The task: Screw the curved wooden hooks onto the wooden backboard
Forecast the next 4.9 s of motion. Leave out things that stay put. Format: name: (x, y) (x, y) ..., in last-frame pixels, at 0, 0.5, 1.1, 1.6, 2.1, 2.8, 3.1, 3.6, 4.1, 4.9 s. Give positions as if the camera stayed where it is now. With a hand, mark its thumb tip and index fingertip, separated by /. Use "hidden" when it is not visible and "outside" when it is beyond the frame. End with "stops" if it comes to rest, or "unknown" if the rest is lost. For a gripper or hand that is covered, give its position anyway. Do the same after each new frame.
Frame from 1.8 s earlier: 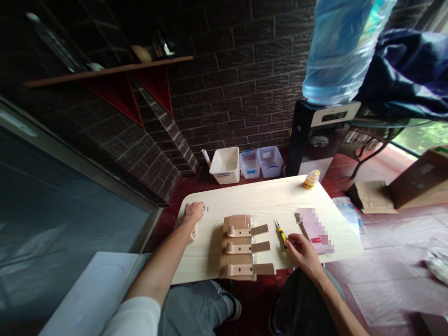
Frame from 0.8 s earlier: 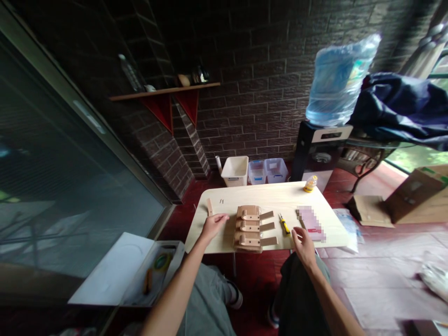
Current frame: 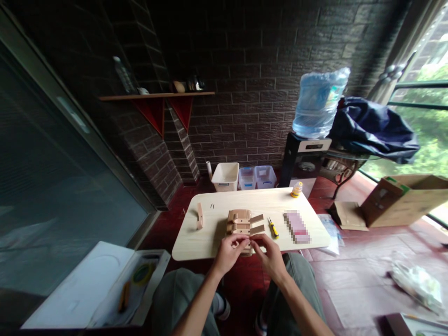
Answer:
small dark screw: (249, 239) (265, 230) (265, 231) (257, 235) (255, 230) (259, 235) (251, 234) (249, 231) (248, 232) (246, 225)
left hand: (248, 241)/(249, 239) (242, 235)/(238, 222) (224, 224)/(220, 217) (224, 236)/(223, 225) (224, 235)/(223, 224) (242, 236)/(246, 232) (245, 237)/(248, 231) (246, 234)/(249, 229) (247, 236)/(248, 233) (246, 231)/(248, 227)
right hand: (253, 244)/(250, 241) (268, 236)/(265, 230) (268, 236)/(264, 234) (260, 239)/(257, 240) (257, 234)/(256, 236) (259, 238)/(260, 237) (254, 235)/(254, 236) (253, 232)/(250, 233) (251, 233)/(248, 234) (268, 222)/(267, 220)

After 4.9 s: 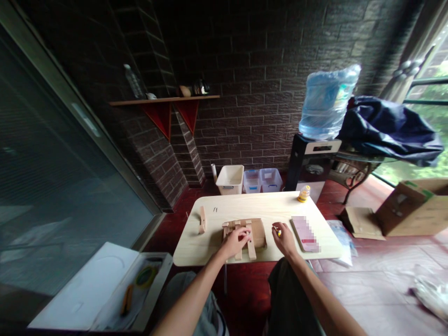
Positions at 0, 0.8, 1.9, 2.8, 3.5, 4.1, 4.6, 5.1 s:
yellow and black screwdriver: (279, 232) (277, 233) (282, 228) (277, 230) (273, 231) (269, 233) (266, 239) (260, 250)
small dark screw: (250, 231) (247, 233) (247, 233) (249, 236) (250, 237) (250, 236) (244, 228) (236, 231)
left hand: (249, 238)/(252, 234) (247, 236)/(246, 235) (247, 237)/(247, 235) (250, 243)/(250, 241) (249, 241)/(252, 241) (249, 242)/(252, 240) (244, 232)/(245, 231) (236, 233)/(237, 232)
right hand: (273, 229)/(273, 227) (277, 239)/(274, 233) (280, 230)/(280, 228) (276, 229)/(272, 232) (272, 230)/(269, 235) (265, 234)/(263, 233) (265, 234)/(266, 246) (256, 247)/(258, 257)

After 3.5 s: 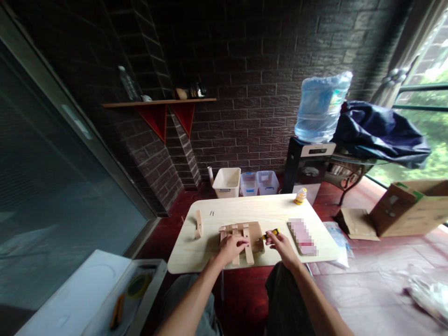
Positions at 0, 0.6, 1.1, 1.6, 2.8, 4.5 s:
yellow and black screwdriver: (271, 234) (267, 237) (264, 244) (259, 255) (255, 255) (266, 249)
small dark screw: (248, 241) (247, 240) (242, 232) (233, 235) (234, 237) (243, 236)
left hand: (247, 245)/(250, 245) (247, 246)/(249, 244) (241, 235)/(242, 234) (233, 237)/(234, 236) (234, 240)/(235, 239) (241, 241)/(244, 239)
right hand: (269, 233)/(267, 239) (263, 237)/(261, 237) (262, 238)/(264, 250) (254, 251)/(256, 261) (248, 250)/(249, 257) (263, 241)/(261, 251)

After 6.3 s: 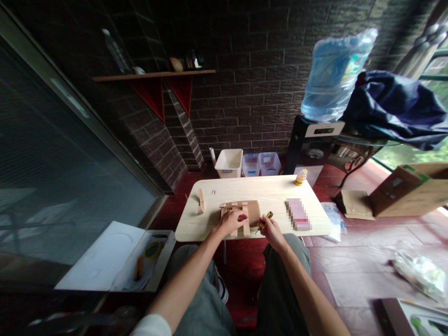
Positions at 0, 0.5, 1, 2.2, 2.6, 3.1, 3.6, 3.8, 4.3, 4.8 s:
yellow and black screwdriver: (265, 220) (265, 220) (265, 221) (271, 218) (259, 211) (248, 212) stops
right hand: (264, 215)/(261, 220) (264, 215)/(261, 220) (264, 215)/(261, 220) (270, 215)/(268, 218) (252, 216)/(253, 215) (243, 218)/(243, 218) stops

